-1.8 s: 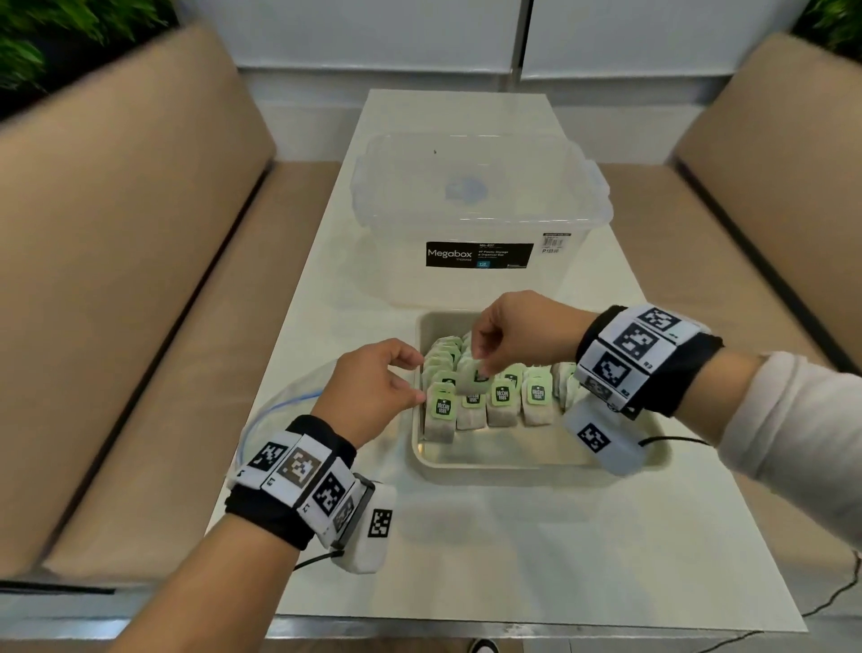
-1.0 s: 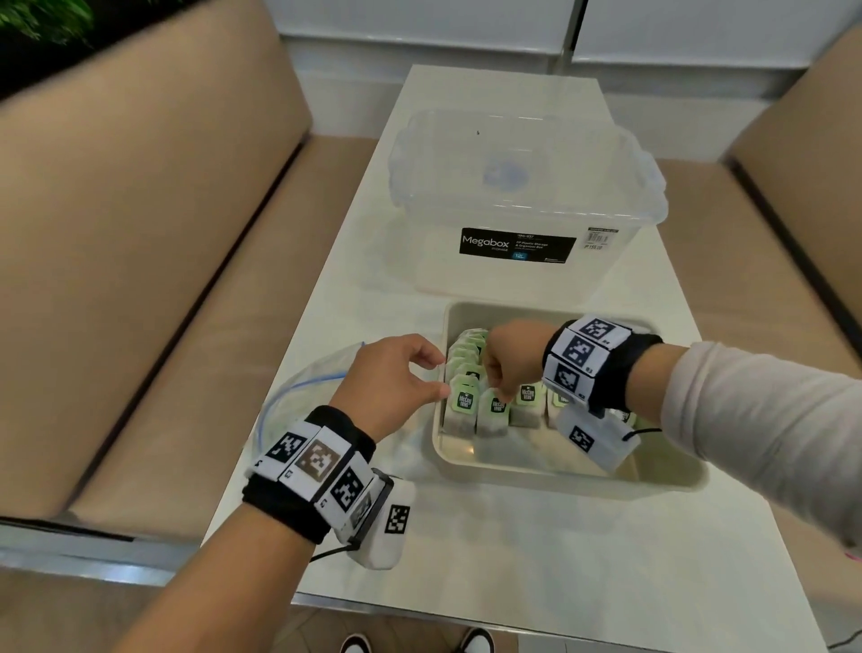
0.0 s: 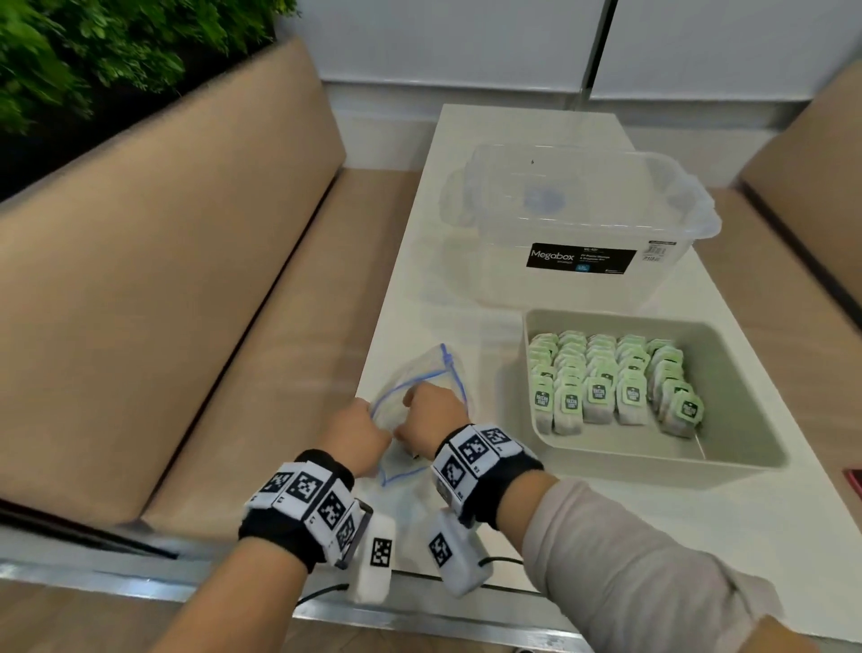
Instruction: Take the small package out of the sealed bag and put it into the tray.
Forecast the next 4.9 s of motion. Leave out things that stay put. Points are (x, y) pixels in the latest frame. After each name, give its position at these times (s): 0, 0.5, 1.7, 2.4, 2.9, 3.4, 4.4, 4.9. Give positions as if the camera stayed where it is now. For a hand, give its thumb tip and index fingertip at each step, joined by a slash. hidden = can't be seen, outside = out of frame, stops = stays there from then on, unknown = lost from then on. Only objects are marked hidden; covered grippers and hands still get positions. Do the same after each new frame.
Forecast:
small green-and-white packet: hidden hidden (391, 388) (580, 351) (611, 416) (604, 407) stops
small green-and-white packet: hidden (391, 358) (368, 371) (519, 352) (546, 358) (553, 373) (655, 406) (642, 411)
left hand: (379, 436)/(373, 425) (378, 348)/(389, 368) (371, 365)/(387, 369) (524, 338)/(528, 354) (549, 348)/(551, 365) (552, 367)/(552, 351) (544, 369)/(553, 341) (537, 374)/(547, 347)
right hand: (401, 424)/(404, 424) (385, 351)/(408, 342) (416, 385)/(404, 377) (579, 330)/(578, 329) (617, 404)/(611, 399) (609, 394)/(600, 379) (657, 401)/(651, 390) (646, 395)/(641, 390)

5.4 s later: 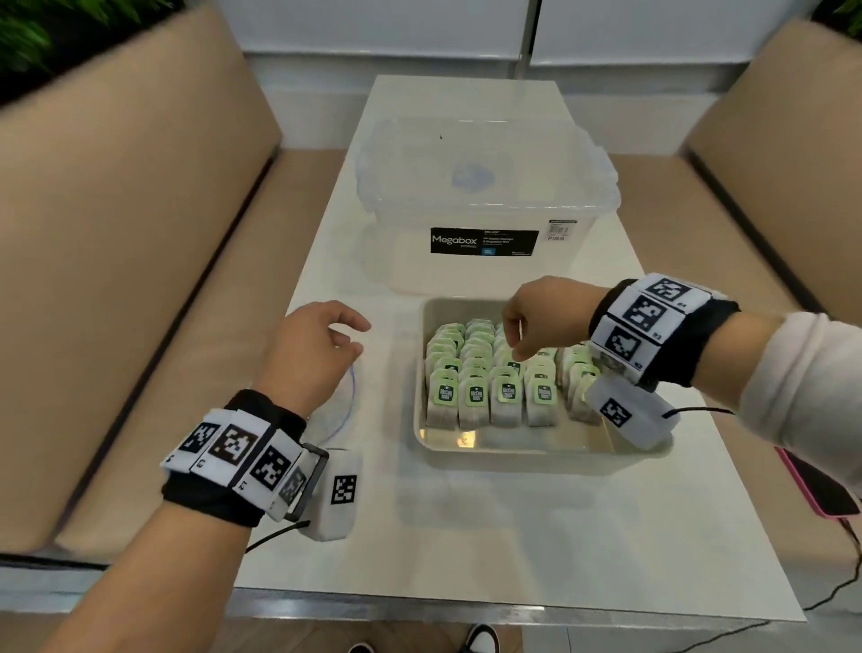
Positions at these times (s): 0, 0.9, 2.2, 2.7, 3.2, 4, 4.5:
clear zip bag with blue seal: (333, 407) (300, 397) (284, 395) stops
small green-and-white packet: hidden hidden (306, 346) (350, 348) (394, 349) (416, 325) (513, 337)
small green-and-white packet: hidden hidden (276, 339) (314, 325) (336, 325) (406, 372) (452, 376)
left hand: (356, 343)/(369, 329) (254, 439)/(255, 423) (265, 346)/(270, 319) (321, 329)/(349, 331) (330, 315)/(345, 322) (404, 362)/(410, 380) (448, 363)/(463, 365)
right hand: (510, 354)/(512, 345) (292, 427)/(300, 391) (308, 342)/(306, 367) (301, 350)/(312, 343) (395, 316)/(377, 298) (446, 306)/(418, 274) (519, 339)/(522, 325)

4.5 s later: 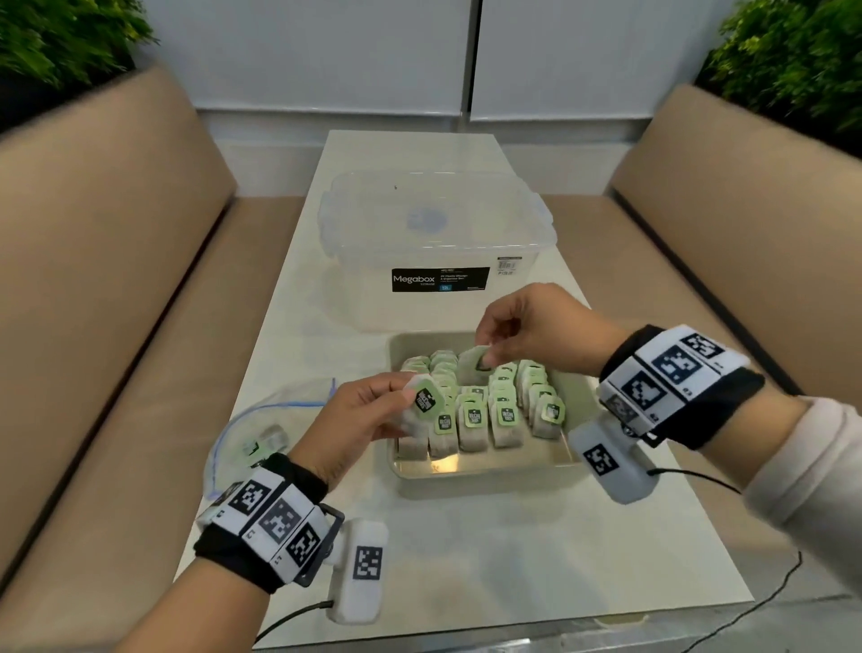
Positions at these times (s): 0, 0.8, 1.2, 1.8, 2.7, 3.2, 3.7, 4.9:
small green-and-white packet: (474, 364) (555, 422) stops
small green-and-white packet: (422, 404) (415, 395) (419, 392) (428, 422) (412, 442) stops
left hand: (417, 392)/(431, 393) (403, 390)/(412, 390) (405, 389)/(408, 379) (377, 413)/(377, 391) (246, 427)/(231, 393) (220, 475)/(246, 441) (226, 465)/(245, 438) (284, 358)/(305, 338)
right hand: (479, 365)/(481, 352) (554, 396)/(551, 398) (467, 388)/(464, 370) (426, 410)/(423, 406) (399, 376)/(398, 374) (277, 462)/(270, 458) (267, 467)/(262, 462) (301, 350)/(300, 328)

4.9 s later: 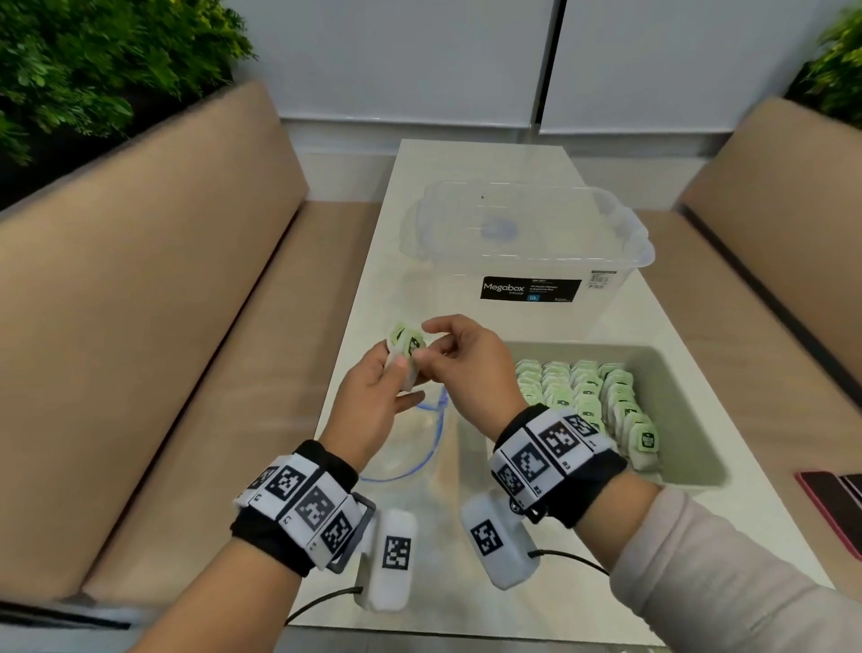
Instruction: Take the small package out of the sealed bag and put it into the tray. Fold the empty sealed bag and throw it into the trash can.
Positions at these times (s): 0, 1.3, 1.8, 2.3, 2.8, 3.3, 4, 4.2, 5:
clear zip bag with blue seal: (408, 440) (408, 440) (408, 440) (408, 440) (408, 440) (408, 440) (391, 350) (359, 361) (405, 412)
small green-and-white packet: (415, 353) (538, 451) stops
small green-and-white packet: (399, 343) (470, 373) (500, 382) (573, 406) (575, 453) (563, 447) stops
left hand: (401, 355)/(417, 338) (457, 364)/(463, 373) (490, 375)/(485, 382) (502, 411)/(510, 386) (489, 416)/(499, 396) (389, 409)/(381, 364) (341, 303)/(414, 327) (353, 336)/(386, 323) (348, 369)/(382, 388)
right hand: (416, 349)/(418, 328) (541, 435)/(533, 427) (495, 386)/(489, 364) (558, 403)/(563, 391) (569, 441)/(563, 432) (541, 400)/(545, 392) (375, 409)/(350, 365) (415, 343)/(417, 290) (488, 318)/(465, 323)

